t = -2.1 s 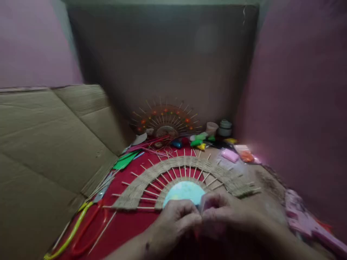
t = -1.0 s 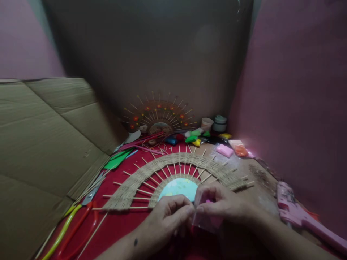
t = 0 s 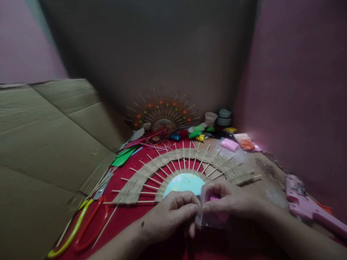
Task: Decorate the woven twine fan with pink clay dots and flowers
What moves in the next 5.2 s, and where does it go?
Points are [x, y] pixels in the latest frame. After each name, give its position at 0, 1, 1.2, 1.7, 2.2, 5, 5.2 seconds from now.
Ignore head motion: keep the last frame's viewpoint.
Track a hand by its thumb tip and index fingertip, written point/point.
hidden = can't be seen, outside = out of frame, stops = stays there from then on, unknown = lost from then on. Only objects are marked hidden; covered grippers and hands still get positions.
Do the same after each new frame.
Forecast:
bag of magenta clay: [214, 209] [213, 205] [213, 206] [210, 209] [206, 202] hidden [217, 121]
left hand: [203, 206]/[202, 220] [199, 204]/[194, 216] [199, 207]/[198, 218] [198, 203]/[193, 217] [194, 195]/[188, 210] [197, 209]/[201, 218] [197, 209]/[201, 218]
right hand: [201, 211]/[205, 213] [202, 185]/[200, 197] [200, 195]/[203, 202] [197, 199]/[204, 206] [204, 223]/[200, 204] unknown

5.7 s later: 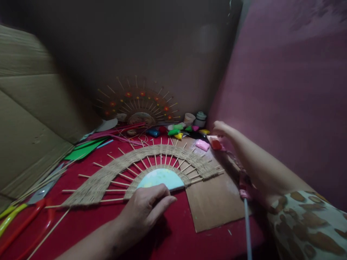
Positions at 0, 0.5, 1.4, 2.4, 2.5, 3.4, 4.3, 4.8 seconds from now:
bag of orange clay: [216, 144] [214, 139] [215, 126] [176, 179] [176, 177] [177, 180] [214, 143] [216, 145]
left hand: [172, 197]/[165, 208] [171, 197]/[166, 205] [171, 201]/[166, 209] [165, 180]/[161, 192] [165, 180]/[160, 192] [164, 185]/[161, 192] [166, 190]/[170, 193] [166, 193]/[169, 195]
right hand: [208, 132]/[210, 130] [211, 139]/[214, 137] [218, 119]/[215, 122] [170, 193]/[165, 184] [172, 191]/[164, 185] [173, 197]/[165, 185] [211, 147]/[213, 143] [211, 139]/[212, 137]

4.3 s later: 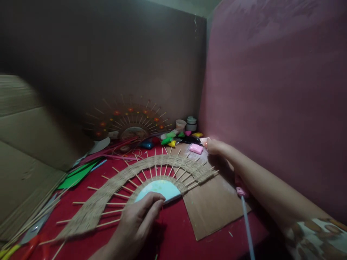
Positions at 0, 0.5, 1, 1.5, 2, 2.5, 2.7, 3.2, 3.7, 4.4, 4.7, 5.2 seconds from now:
small bag of light pink clay: [215, 149] [215, 149] hidden hidden hidden hidden [159, 191] [162, 197] [163, 203] [165, 214] [168, 220] [166, 216]
left hand: [160, 202]/[165, 205] [161, 205]/[165, 206] [160, 205]/[165, 205] [162, 206]/[166, 207] [162, 206]/[167, 209] [159, 189]/[163, 194] [159, 193]/[159, 201] [160, 199]/[161, 206] [160, 200]/[163, 216] [170, 221]/[166, 231] [165, 217]/[161, 230] [158, 219]/[157, 227]
right hand: [205, 149]/[206, 145] [203, 142]/[204, 139] [205, 144]/[207, 141] [206, 151]/[207, 148] [211, 151]/[210, 146] [174, 186]/[175, 190] [164, 191]/[164, 193] [166, 192]/[171, 200] [173, 199]/[173, 207] [163, 229]/[174, 239] [165, 218]/[178, 230] [165, 243]/[148, 196]

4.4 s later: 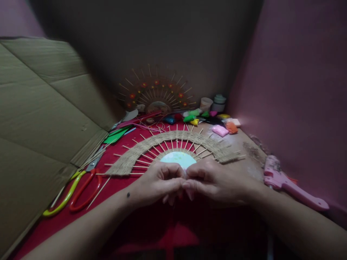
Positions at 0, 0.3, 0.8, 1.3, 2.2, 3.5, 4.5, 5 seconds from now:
small bag of light pink clay: [185, 177] [187, 181] [186, 178] [183, 165] [186, 166] [186, 167] [184, 164] [183, 164]
left hand: [189, 182]/[184, 190] [185, 178]/[180, 187] [178, 178]/[177, 184] [172, 163]/[173, 162] [183, 168]/[187, 164] [183, 171]/[185, 173] [169, 154]/[168, 157] [167, 151]/[162, 155]
right hand: [183, 186]/[192, 197] [185, 179]/[197, 191] [184, 197]/[171, 158] [188, 175]/[178, 158] [188, 173]/[175, 158] [181, 177]/[177, 172] [185, 171]/[187, 173] [185, 171]/[185, 172]

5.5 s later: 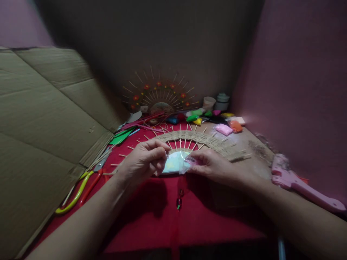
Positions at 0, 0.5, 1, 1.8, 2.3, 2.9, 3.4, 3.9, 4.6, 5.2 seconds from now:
small bag of light pink clay: [187, 163] [187, 165] [186, 196] [187, 189] stops
tiny ball of light pink clay: [168, 153] [169, 152] [170, 151] [188, 156] [186, 158] [184, 154] hidden hidden hidden [172, 153]
left hand: [170, 149]/[167, 151] [165, 146]/[168, 143] [170, 148]/[175, 140] [182, 155]/[183, 143] [178, 152]/[180, 141] [182, 159]/[181, 143] [178, 154]/[177, 140] [181, 156]/[181, 148] [186, 167]/[192, 162] [174, 154]/[173, 156]
right hand: [188, 169]/[188, 171] [188, 170]/[186, 171] [194, 203]/[189, 190] [191, 156]/[187, 157] [189, 159]/[182, 160] [189, 157]/[183, 159] [190, 154]/[191, 149] [192, 149]/[195, 152] [185, 159]/[180, 149] [196, 189]/[191, 184]

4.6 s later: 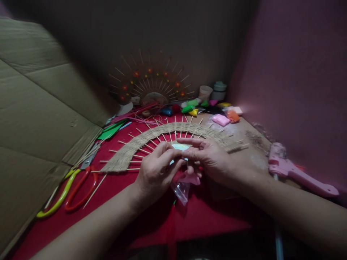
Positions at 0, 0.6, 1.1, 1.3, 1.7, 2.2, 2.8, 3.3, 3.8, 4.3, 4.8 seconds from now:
small bag of light pink clay: [184, 187] [184, 187] [187, 184] [187, 172] [194, 146] [194, 147] [193, 143] [193, 146] stops
tiny ball of light pink clay: hidden [166, 147] [169, 151] [169, 153] [167, 152] hidden hidden [176, 173] [172, 161] [169, 152] [166, 153]
left hand: [181, 161]/[188, 156] [169, 147]/[167, 150] [170, 151]/[171, 152] [169, 151]/[169, 153] [169, 152]/[166, 153] [170, 147]/[162, 156] [167, 144]/[165, 151] [176, 160]/[175, 160] [175, 171]/[173, 180] [167, 151]/[170, 153] [166, 152]/[165, 152]
right hand: [180, 152]/[175, 142] [192, 183]/[187, 178] [195, 179]/[191, 179] [191, 172]/[186, 167] [191, 154]/[193, 151] [192, 153]/[194, 150] [190, 152]/[193, 151] [191, 155]/[193, 153] stops

